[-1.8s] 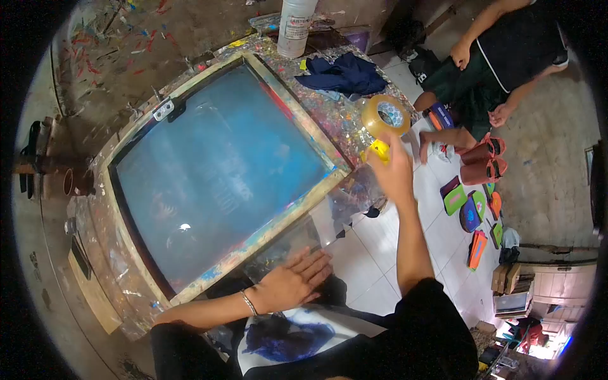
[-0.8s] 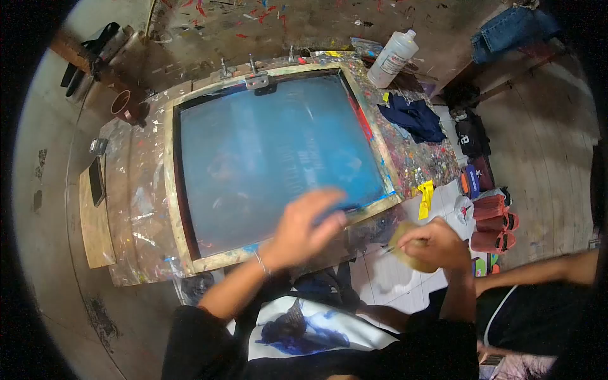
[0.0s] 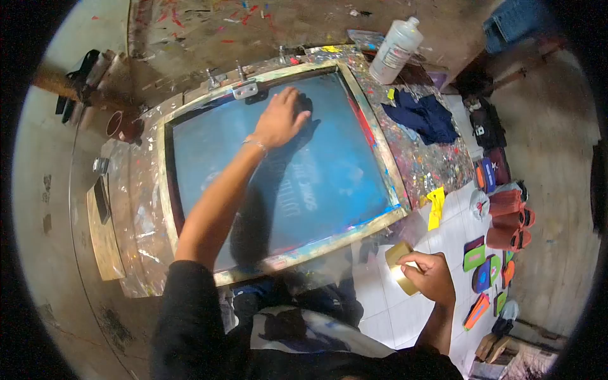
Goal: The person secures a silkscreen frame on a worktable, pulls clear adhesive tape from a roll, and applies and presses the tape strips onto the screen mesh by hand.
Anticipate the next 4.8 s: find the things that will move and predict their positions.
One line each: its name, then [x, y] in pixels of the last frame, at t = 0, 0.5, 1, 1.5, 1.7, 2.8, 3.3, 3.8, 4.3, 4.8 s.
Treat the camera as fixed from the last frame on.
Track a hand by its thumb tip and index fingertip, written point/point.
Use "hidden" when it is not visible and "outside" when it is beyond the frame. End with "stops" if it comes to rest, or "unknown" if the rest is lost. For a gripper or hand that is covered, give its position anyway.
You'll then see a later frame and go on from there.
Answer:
roll of clear yellowish packing tape: [404, 269] [371, 275] [363, 292] [330, 292] [362, 295] [414, 301] [463, 207] [457, 169] stops
strip of clear adhesive tape: hidden hidden hidden [291, 281] [231, 282] [106, 371] [122, 348] [124, 356] [122, 338] [197, 257]
left hand: [308, 115]/[296, 94] [363, 293]/[364, 245] [343, 286]/[342, 277] [269, 278]/[267, 273] [128, 237]/[128, 242] unknown
right hand: [403, 268]/[402, 264] [366, 275]/[365, 270] [349, 286]/[349, 277] [327, 328]/[332, 276] [354, 315]/[349, 283] [389, 376]/[387, 362] [465, 189]/[465, 181] [433, 165]/[445, 147] outside [323, 313]/[317, 301]

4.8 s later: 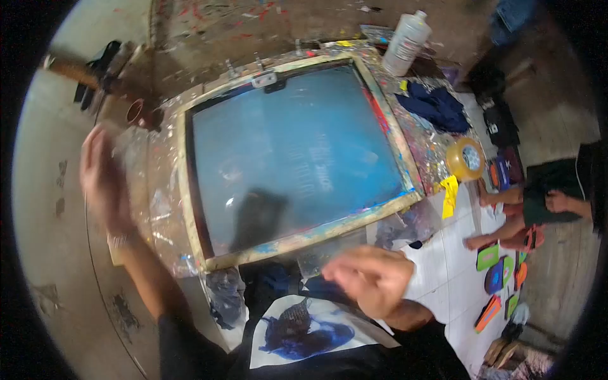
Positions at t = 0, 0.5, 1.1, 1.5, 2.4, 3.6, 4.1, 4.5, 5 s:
strip of clear adhesive tape: [214, 214] [266, 169] [276, 179] [272, 178] [420, 215] [424, 238] [423, 250] [414, 239] [408, 234]
left hand: [100, 141]/[100, 124] [212, 93]/[209, 81] [261, 113]/[255, 107] [258, 112]/[254, 106] [420, 230]/[423, 205] [411, 236]/[415, 229] [420, 253]/[427, 236] [400, 217]/[404, 224] [400, 219]/[405, 217]
right hand: [338, 277]/[332, 262] [317, 243]/[316, 242] [307, 244]/[299, 245] [299, 244]/[291, 245] [418, 237]/[434, 223] [424, 260]/[439, 245] [426, 251]/[430, 246] [423, 259]/[438, 241] [415, 244]/[423, 228]

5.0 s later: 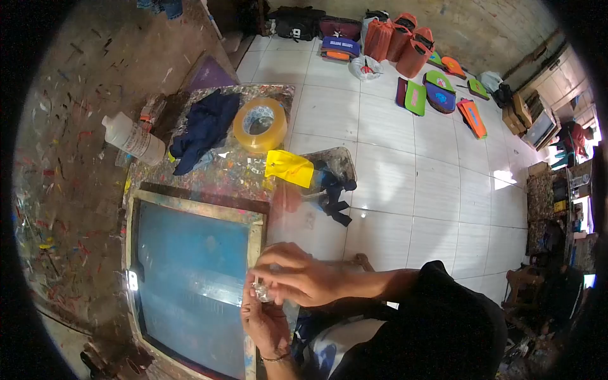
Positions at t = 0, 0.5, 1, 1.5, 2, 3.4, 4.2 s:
roll of clear yellowish packing tape: [259, 124] [259, 124] [259, 124] [259, 124] [252, 118] [307, 328] [271, 366]
strip of clear adhesive tape: [262, 290] [319, 204] [343, 165] [343, 152] hidden hidden hidden
left hand: [245, 290]/[257, 270] [294, 292]/[309, 268] [226, 334]/[241, 317] [221, 335]/[228, 325] [211, 343]/[219, 333] [220, 372]/[223, 369] unknown
right hand: [271, 296]/[257, 281] [323, 213]/[318, 199] [343, 166]/[341, 164] [344, 148]/[342, 148] [237, 151]/[229, 124] [313, 367]/[259, 325] outside

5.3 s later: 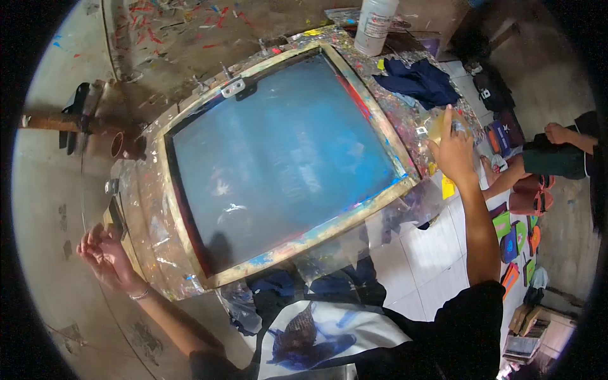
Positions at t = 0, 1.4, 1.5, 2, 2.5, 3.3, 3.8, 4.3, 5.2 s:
strip of clear adhesive tape: [128, 318] [254, 177] [257, 179] [267, 182] [268, 180] [268, 185] [270, 185] [264, 188] [259, 170]
left hand: [81, 252]/[80, 250] [212, 105]/[203, 101] [220, 107]/[213, 104] [229, 109]/[222, 107] [232, 113]/[223, 110] [238, 118]/[211, 103] [257, 157]/[219, 128] [246, 149]/[214, 125] [282, 220]/[258, 178]
right hand: [431, 144]/[448, 112] [301, 319]/[286, 262] [300, 317]/[285, 261] [291, 320]/[289, 259] stops

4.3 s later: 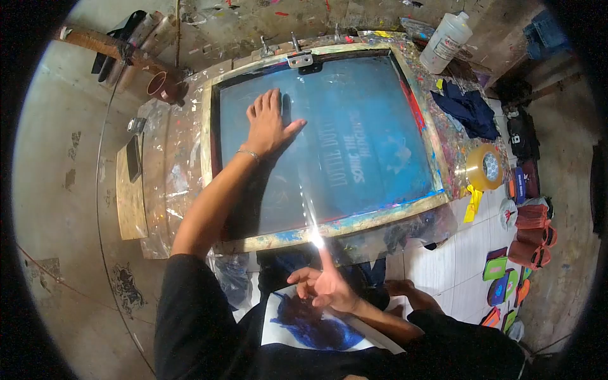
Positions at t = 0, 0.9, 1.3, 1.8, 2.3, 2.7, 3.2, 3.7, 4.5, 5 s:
strip of clear adhesive tape: [306, 166] [305, 148] [304, 147] [308, 147] [297, 154] [297, 154] [297, 154] [297, 154] hidden hidden
left hand: [302, 122]/[276, 90] [323, 202]/[311, 153] [325, 218]/[319, 166] [325, 218]/[315, 162] [307, 288]/[328, 262] [316, 293]/[337, 273] [344, 274]/[352, 259] [326, 259]/[328, 242] [306, 260]/[309, 246] [303, 262]/[305, 246]
right hand: [315, 304]/[317, 238] [314, 298]/[307, 246] [310, 292]/[301, 262] [313, 293]/[304, 270] [349, 312]/[336, 289] [371, 290]/[359, 262] [393, 279]/[378, 250] [482, 185]/[505, 172] [467, 157]/[475, 151] [471, 155]/[475, 144]

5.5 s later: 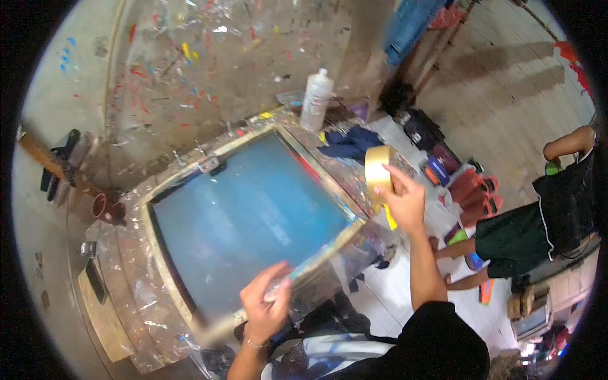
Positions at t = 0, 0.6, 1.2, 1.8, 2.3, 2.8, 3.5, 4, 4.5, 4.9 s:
roll of clear yellowish packing tape: [381, 173] [311, 209] [302, 225] [289, 250] [298, 257] [307, 261] [347, 315] [343, 298] [338, 286] [354, 283]
strip of clear adhesive tape: hidden hidden hidden hidden hidden hidden [236, 333] [222, 346] outside outside
left hand: [284, 278]/[283, 264] [296, 246]/[289, 220] [282, 240]/[280, 234] [284, 271]/[278, 265] [288, 276]/[286, 271] [296, 277]/[293, 269] [141, 315]/[144, 319] [95, 340]/[99, 345] unknown
right hand: [377, 188]/[381, 168] [308, 242]/[306, 225] [302, 251]/[300, 229] [295, 272]/[295, 236] [298, 279]/[289, 253] [307, 286]/[298, 255] [347, 326]/[328, 302] [345, 310]/[318, 295] [344, 304]/[327, 299] [372, 322]/[346, 303]

